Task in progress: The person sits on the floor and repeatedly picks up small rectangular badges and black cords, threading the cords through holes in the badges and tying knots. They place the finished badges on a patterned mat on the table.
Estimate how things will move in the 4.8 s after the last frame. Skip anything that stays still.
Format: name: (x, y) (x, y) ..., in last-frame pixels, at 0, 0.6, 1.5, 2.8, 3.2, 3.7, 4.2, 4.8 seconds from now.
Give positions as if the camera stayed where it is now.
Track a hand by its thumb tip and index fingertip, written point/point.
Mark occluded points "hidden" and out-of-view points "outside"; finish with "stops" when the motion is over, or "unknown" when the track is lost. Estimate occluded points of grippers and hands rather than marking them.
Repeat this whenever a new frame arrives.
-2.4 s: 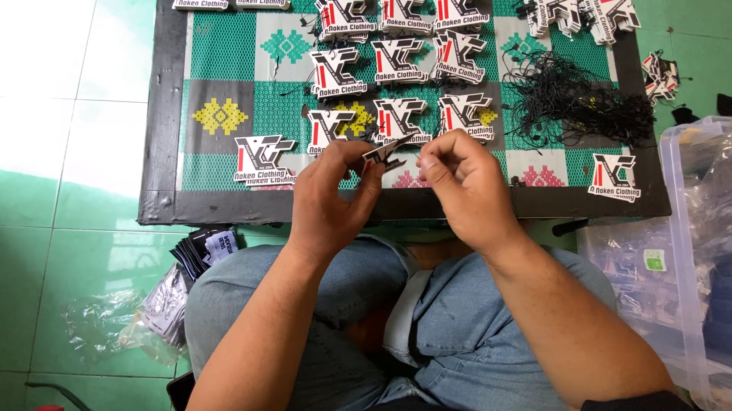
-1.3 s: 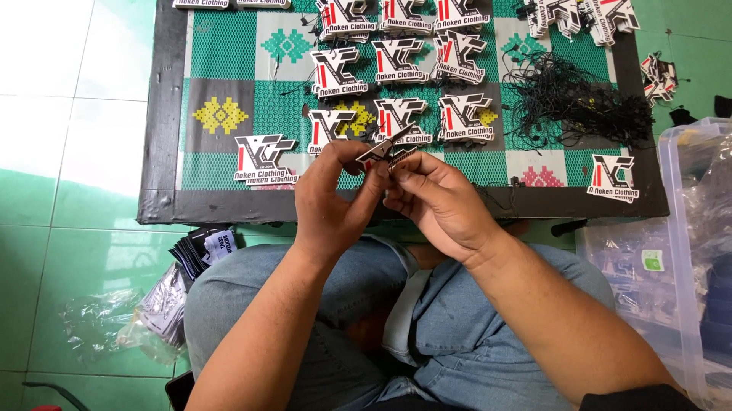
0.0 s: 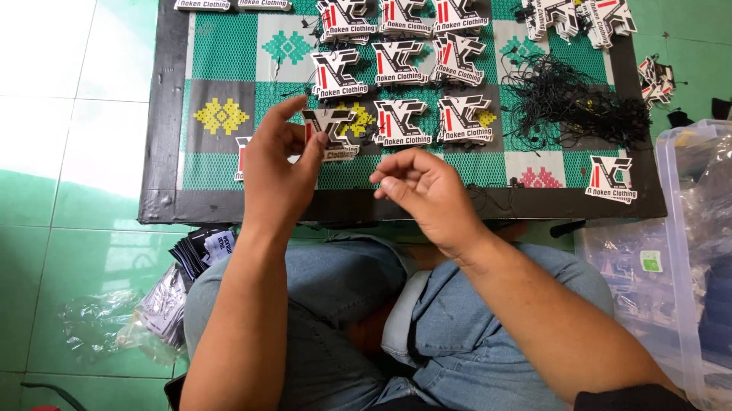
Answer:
Noken Clothing logo badge: (242, 158) (242, 158) (242, 158) (248, 148) (339, 151) (400, 164) (402, 163) (409, 173)
thin black cord: hidden hidden hidden (436, 154) (424, 147) (416, 157) (419, 152) (411, 173)
left hand: (320, 140)/(301, 100) (319, 129)/(303, 99) (333, 166)/(329, 108) (250, 165)/(225, 162) (325, 170)/(307, 155) (390, 179)/(379, 168) (394, 177)/(393, 161) (393, 173)/(400, 171)
right hand: (381, 181)/(379, 163) (390, 176)/(386, 165) (468, 182)/(459, 175) (435, 155)/(436, 149) (436, 161)/(425, 147) (421, 165)/(415, 155) (421, 164)/(433, 149) (414, 176)/(406, 164)

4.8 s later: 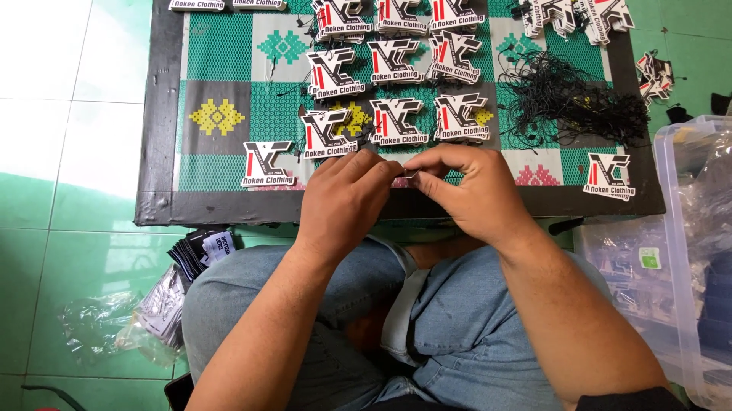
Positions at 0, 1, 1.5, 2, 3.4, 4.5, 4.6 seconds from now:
Noken Clothing logo badge: (400, 175) (385, 163) (394, 168) (393, 170) (383, 155) (320, 124) (320, 127)
thin black cord: (407, 172) (412, 165) (411, 166) (410, 166) (383, 184) hidden hidden
left hand: (390, 172)/(396, 171) (368, 161)/(372, 158) (384, 172)/(387, 167) (382, 172)/(383, 168) (378, 165)/(372, 157) (326, 133)/(293, 122) (332, 136)/(295, 130)
right hand: (410, 176)/(402, 164) (434, 162)/(425, 155) (415, 174)/(406, 152) (416, 171)/(410, 162) (377, 183)/(380, 173) (390, 177)/(386, 164) (398, 171)/(394, 158)

